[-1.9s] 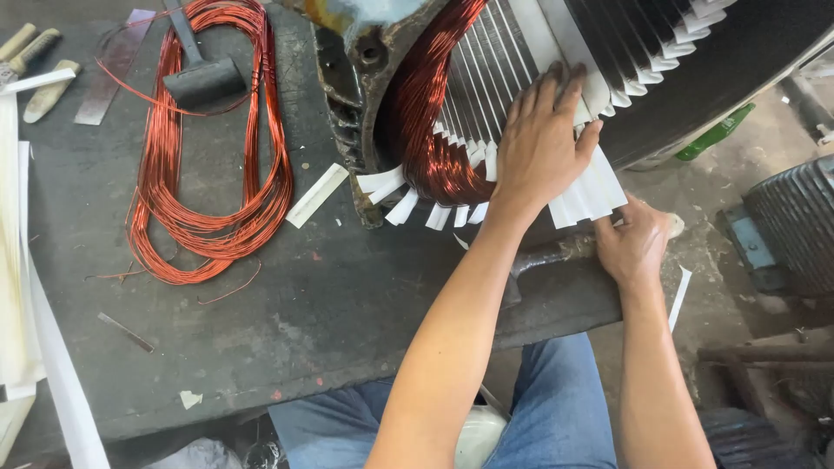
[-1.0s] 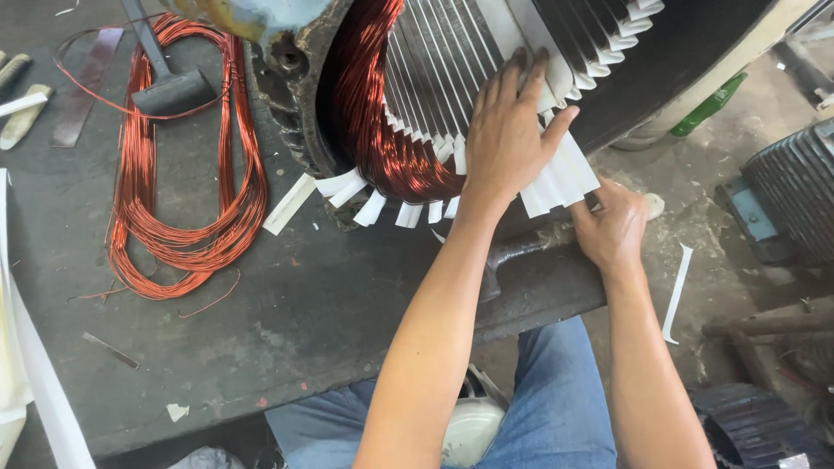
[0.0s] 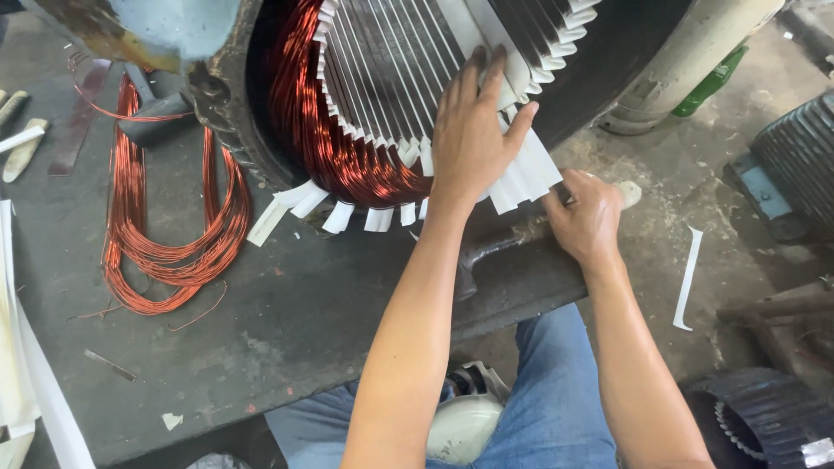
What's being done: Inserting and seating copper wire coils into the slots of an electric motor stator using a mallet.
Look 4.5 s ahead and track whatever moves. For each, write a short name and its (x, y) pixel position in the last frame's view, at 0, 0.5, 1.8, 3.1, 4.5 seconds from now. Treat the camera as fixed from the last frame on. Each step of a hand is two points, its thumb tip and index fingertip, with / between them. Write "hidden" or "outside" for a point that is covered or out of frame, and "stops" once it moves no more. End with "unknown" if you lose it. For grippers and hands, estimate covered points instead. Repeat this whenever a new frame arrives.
right hand: (548, 182)/(573, 206) (548, 182)/(552, 187) (548, 183)/(571, 206) (545, 182)/(573, 209) (541, 183)/(555, 197)

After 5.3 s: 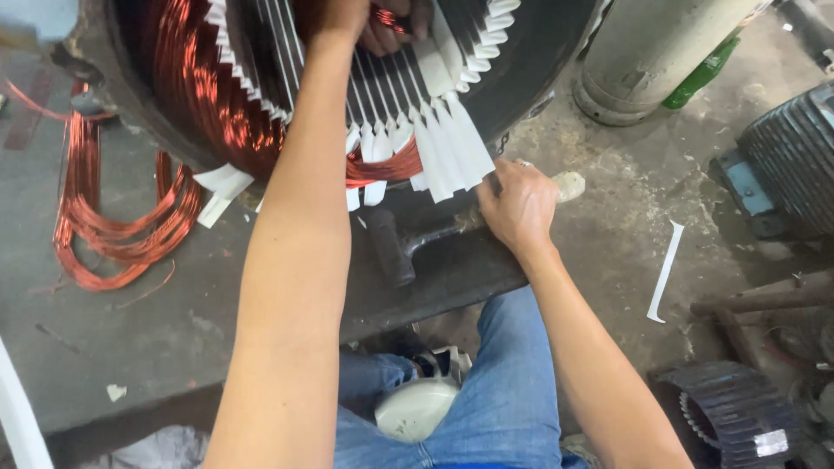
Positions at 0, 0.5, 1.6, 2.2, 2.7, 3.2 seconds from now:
copper wire coil: (388, 164) hidden (495, 93) (534, 71) (526, 99) (527, 114)
left hand: (366, 5)/(360, 10) (425, 107)/(379, 86) (429, 94)/(431, 21) (440, 34)/(433, 52) unknown
right hand: (486, 177)/(494, 189) (506, 170)/(485, 125) (495, 132)/(467, 127) (508, 120)/(488, 155) (495, 123)/(476, 150) (495, 123)/(476, 149)

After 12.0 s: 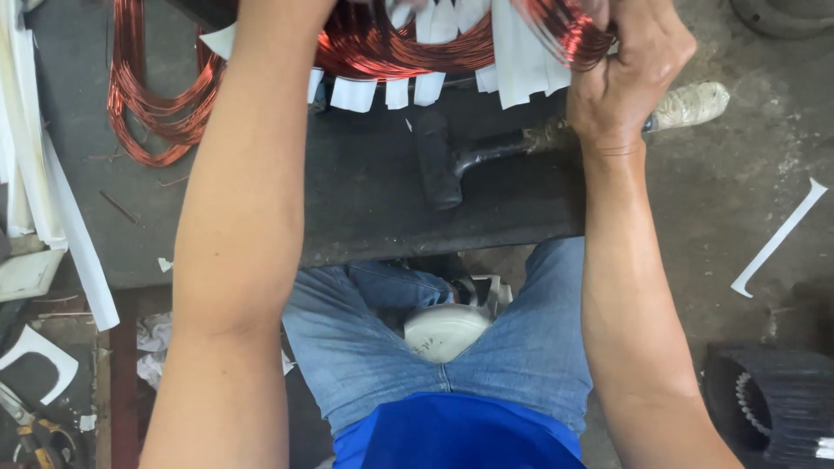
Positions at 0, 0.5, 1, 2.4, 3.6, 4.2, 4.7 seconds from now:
copper wire coil: (563, 33) (536, 20) (514, 83) (454, 53) (404, 28) (455, 39) outside
right hand: outside/(599, 32) (588, 11)/(563, 4) (527, 31)/(552, 45) (500, 89)/(512, 65) (393, 69)/(404, 75) outside outside

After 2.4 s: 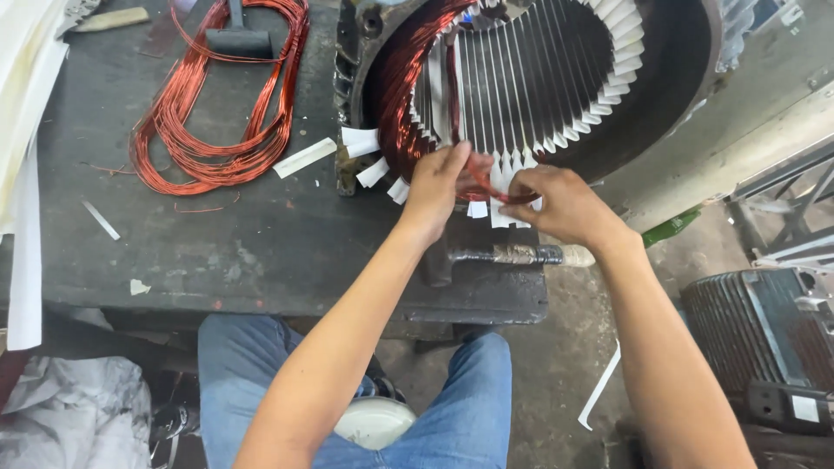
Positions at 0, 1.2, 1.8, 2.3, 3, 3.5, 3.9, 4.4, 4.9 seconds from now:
copper wire coil: (485, 186) (474, 165) (492, 180) (507, 135) (480, 141) (469, 154) (471, 165) (453, 162) (470, 187)
left hand: (463, 141)/(484, 158) (460, 162)/(485, 173) (470, 181)/(494, 172) (471, 187)/(496, 163) (474, 197)/(496, 173) (466, 185)/(491, 177) (470, 185)/(494, 188) (467, 188)/(488, 187) (468, 181)/(492, 187)
right hand: (507, 213)/(514, 203) (469, 183)/(467, 188) (514, 142)/(519, 135) (480, 126)/(488, 138) (468, 144)/(460, 162) (457, 166)/(461, 169) (458, 130)/(462, 132) (444, 154)/(446, 156) (441, 124)/(451, 130)

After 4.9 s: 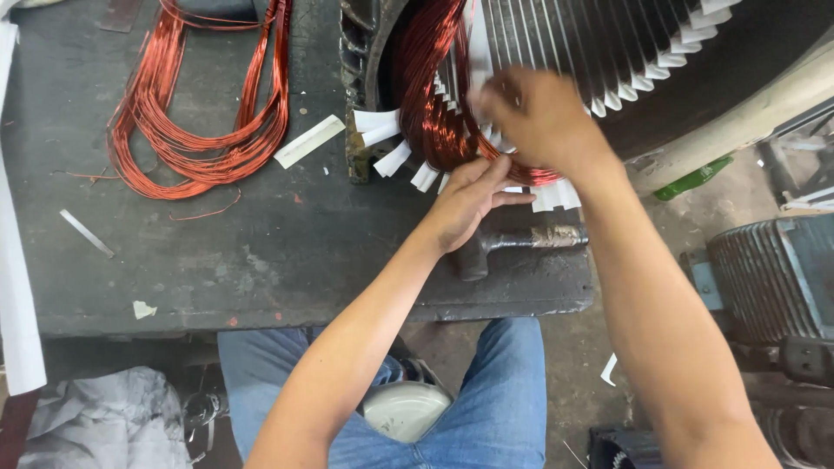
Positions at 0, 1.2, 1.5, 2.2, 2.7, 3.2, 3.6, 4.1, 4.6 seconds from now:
copper wire coil: (508, 167) (488, 149) (483, 149) (482, 139) (480, 139) (481, 144) (478, 148) (481, 148) (494, 162)
left hand: (507, 159)/(534, 164) (516, 191)/(530, 182) (508, 187)/(516, 178) (500, 202)/(493, 173) (502, 202)/(489, 178) (491, 203)/(491, 174) (487, 205)/(487, 180) (470, 206)/(485, 186) (478, 171)/(492, 149)
right hand: (473, 92)/(482, 97) (479, 149)/(488, 150) (481, 156)/(484, 146) (481, 146)/(479, 140) (475, 144)/(482, 133) (475, 148)/(478, 139) (477, 152)/(479, 133) (474, 143)/(474, 142) (490, 155)/(491, 162)

